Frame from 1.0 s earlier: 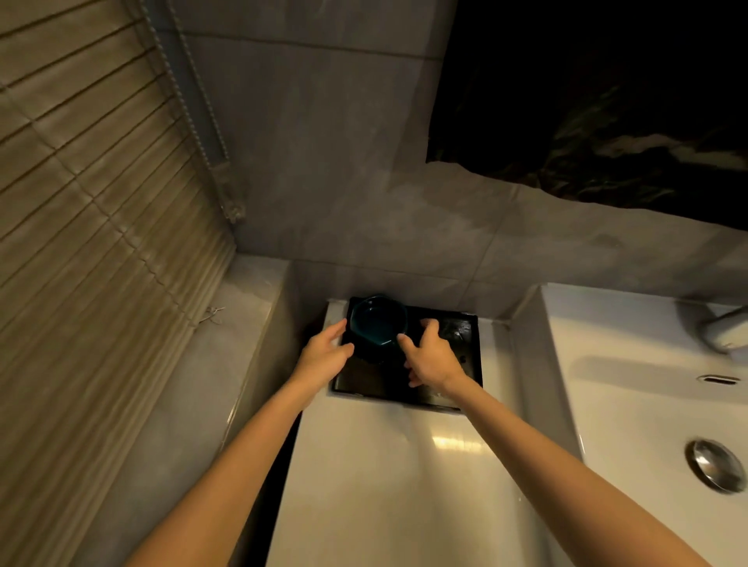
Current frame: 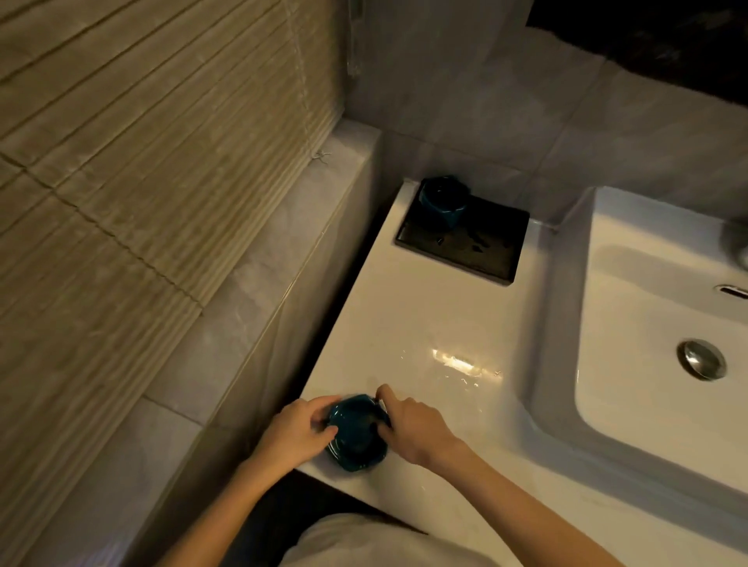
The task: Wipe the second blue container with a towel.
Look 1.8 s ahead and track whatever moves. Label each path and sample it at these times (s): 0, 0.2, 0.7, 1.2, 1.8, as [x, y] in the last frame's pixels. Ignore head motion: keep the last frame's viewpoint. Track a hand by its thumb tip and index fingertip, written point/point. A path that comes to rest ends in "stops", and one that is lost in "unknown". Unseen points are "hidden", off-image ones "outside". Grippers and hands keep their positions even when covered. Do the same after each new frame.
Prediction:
dark teal faceted container: [356, 433] [355, 429] [429, 307] [488, 236] [495, 219]
left hand: [337, 429]/[342, 394] [335, 422]/[346, 388] [407, 295]/[408, 278] [460, 240]/[461, 225] [460, 221]/[466, 202]
right hand: [375, 420]/[379, 395] [378, 414]/[376, 391] [451, 307]/[455, 300] [508, 238]/[516, 240] [510, 219]/[525, 217]

